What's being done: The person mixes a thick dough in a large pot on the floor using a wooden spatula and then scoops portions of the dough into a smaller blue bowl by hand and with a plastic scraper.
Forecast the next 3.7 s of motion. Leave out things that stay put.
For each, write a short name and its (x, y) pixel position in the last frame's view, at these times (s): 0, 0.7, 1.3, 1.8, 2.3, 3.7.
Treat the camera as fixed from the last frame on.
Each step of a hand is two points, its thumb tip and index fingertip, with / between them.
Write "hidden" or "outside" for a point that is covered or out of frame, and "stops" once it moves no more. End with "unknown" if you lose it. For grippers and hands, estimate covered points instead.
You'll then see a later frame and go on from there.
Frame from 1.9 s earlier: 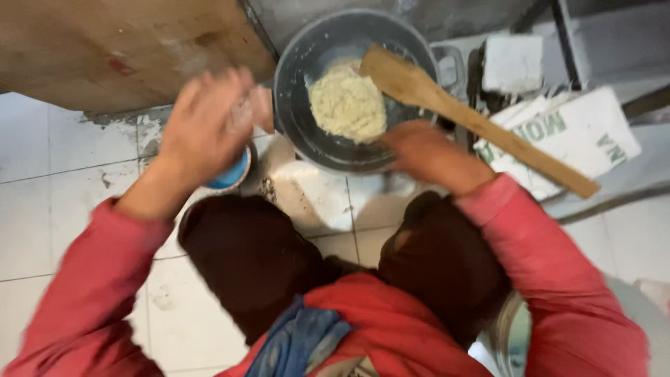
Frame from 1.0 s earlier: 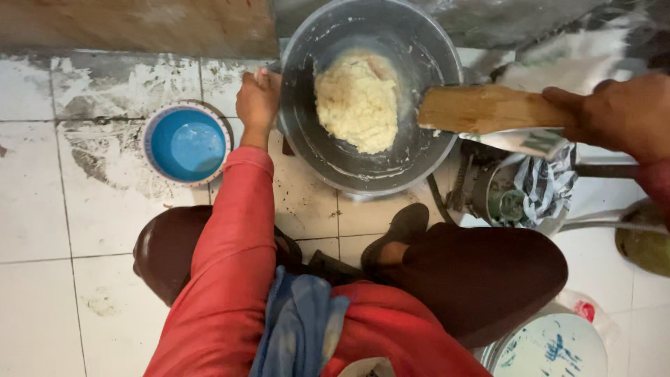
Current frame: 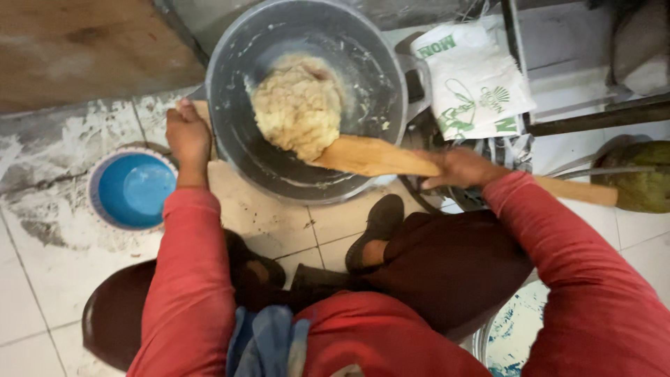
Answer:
folded white sack with green print: (471, 82) (471, 82) (471, 82) (471, 82) (471, 82) (444, 28)
small bucket holding a striped bag: (487, 152) (487, 152) (485, 143) (492, 124) (501, 106) (477, 119)
left hand: (185, 100)/(187, 116) (115, 77)/(86, 72) (33, 115)/(39, 110) (75, 108)/(56, 97) (103, 105)/(92, 101) outside
right hand: (424, 184)/(415, 150) (497, 231)/(480, 227) (491, 185)/(486, 182) (490, 164)/(490, 161) (512, 140)/(506, 138) (424, 102)/(425, 92)

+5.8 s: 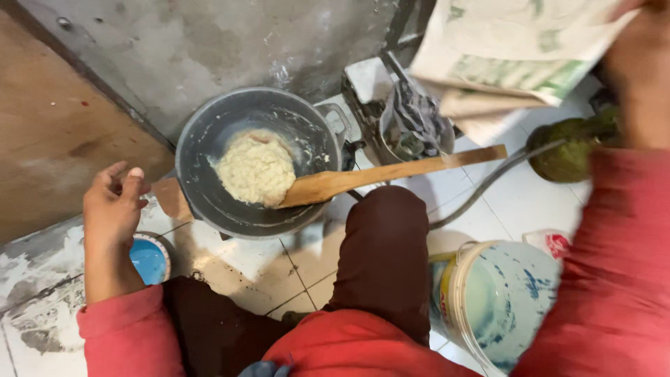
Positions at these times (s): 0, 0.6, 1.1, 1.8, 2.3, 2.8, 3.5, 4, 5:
long wooden spatula: (389, 172) (389, 172) (389, 172) (389, 172) (409, 157) (393, 125) (317, 188) (384, 162) (356, 175)
folded white sack with green print: hidden (434, 109) (422, 97) stops
large mass of pale dough: (254, 170) (254, 170) (254, 170) (254, 170) (254, 170) (255, 168) (249, 154) (246, 163) (253, 159)
left hand: (137, 171)/(126, 164) (158, 171)/(139, 161) (374, 252)/(380, 213) (223, 142)/(227, 136) (188, 187)/(189, 188) (190, 186)/(187, 193) (192, 189)/(187, 195) (192, 186)/(187, 192) (195, 185)/(188, 189)

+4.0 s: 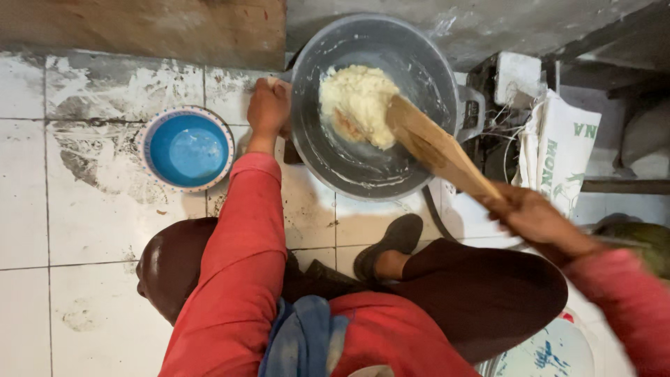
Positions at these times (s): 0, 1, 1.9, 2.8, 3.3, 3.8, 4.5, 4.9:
long wooden spatula: (490, 196) (447, 184) (468, 232) (376, 193) (453, 226) (560, 156) (451, 180) (441, 167)
large mass of pale dough: (359, 105) (357, 98) (355, 111) (365, 100) (360, 104) (369, 104) (359, 95) (357, 74)
left hand: (279, 84)/(268, 86) (282, 85)/(270, 83) (284, 90)/(272, 92) (286, 107)/(279, 113) (286, 107)/(275, 112) (281, 107)/(271, 107) stops
right hand: (487, 201)/(484, 190) (423, 192)/(413, 166) (467, 242)/(468, 214) (360, 175)/(366, 150) (448, 225)/(445, 206) (560, 163)/(515, 154) (427, 182)/(410, 152) (429, 163)/(421, 160)

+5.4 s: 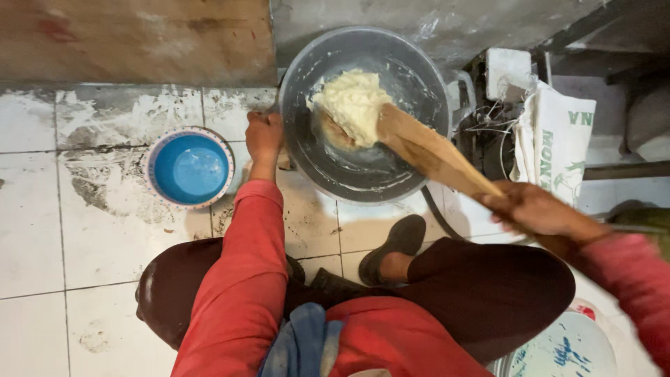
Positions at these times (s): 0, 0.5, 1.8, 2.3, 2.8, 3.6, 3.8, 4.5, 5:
long wooden spatula: (492, 195) (540, 137) (501, 172) (448, 189) (432, 181) (518, 160) (509, 121) (452, 160) (528, 161)
right hand: (486, 198)/(484, 195) (534, 152)/(518, 111) (452, 188)/(457, 155) (409, 191)/(432, 176) (400, 189)/(421, 170) (463, 162)/(468, 133) (461, 124)/(450, 104) (429, 176)/(433, 155) (485, 186)/(490, 154)

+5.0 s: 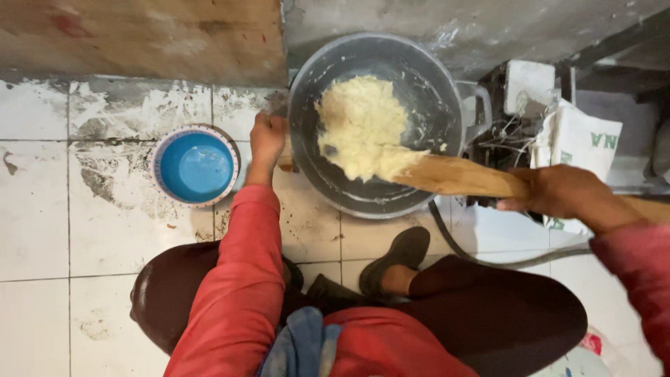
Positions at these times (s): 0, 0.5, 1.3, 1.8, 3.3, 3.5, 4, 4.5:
long wooden spatula: (544, 188) (435, 219) (415, 220) (432, 224) (510, 283) (543, 281) (572, 237) (589, 257)
blue bowl with white patterned rim: (196, 168) (196, 168) (196, 168) (196, 168) (120, 99) (235, 82) (358, 108) (352, 112)
large mass of pale dough: (363, 126) (362, 121) (360, 106) (359, 94) (366, 113) stops
small lump of pale dough: hidden hidden hidden (359, 89) (450, 87) (470, 61) (391, 86) (371, 122)
left hand: (277, 116)/(272, 122) (284, 117)/(278, 122) (279, 115)/(275, 120) (273, 110)/(265, 118) (104, 155)/(102, 138) (178, 121)/(183, 105) (314, 131)/(323, 123) (310, 141)/(320, 127)
right hand: (497, 210)/(505, 176) (414, 228)/(424, 214) (385, 214)/(412, 204) (400, 217)/(430, 207) (479, 273)/(500, 260) (506, 266)/(540, 250) (564, 224)/(578, 230) (573, 236)/(551, 195)

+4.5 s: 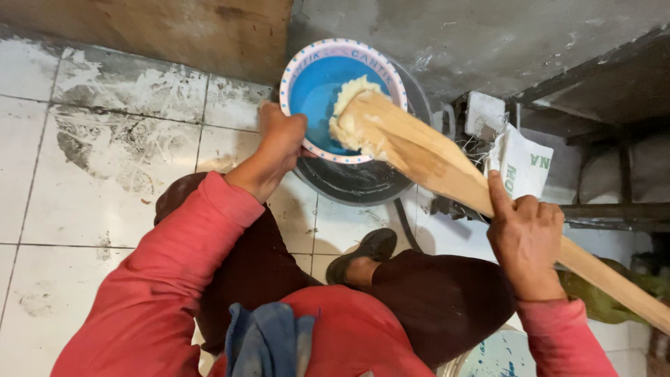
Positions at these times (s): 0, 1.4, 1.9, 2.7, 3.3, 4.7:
long wooden spatula: (518, 222) (500, 240) (407, 261) (483, 223) (480, 137) (415, 191)
blue bowl with white patterned rim: (342, 102) (268, 63) (181, 141) (207, 149) (196, 147) (196, 147)
small lump of pale dough: (356, 113) (307, 80) (209, 137) (226, 146) (217, 143) (217, 143)
left hand: (306, 120)/(315, 111) (231, 89)/(230, 53) (165, 166)/(147, 147) (192, 126)/(186, 122) (268, 131)/(257, 138) (263, 126)/(256, 134)
right hand: (507, 208)/(491, 174) (481, 249)/(477, 246) (396, 255)/(395, 249) (463, 234)/(469, 202) (452, 147)/(461, 144) (394, 199)/(390, 177)

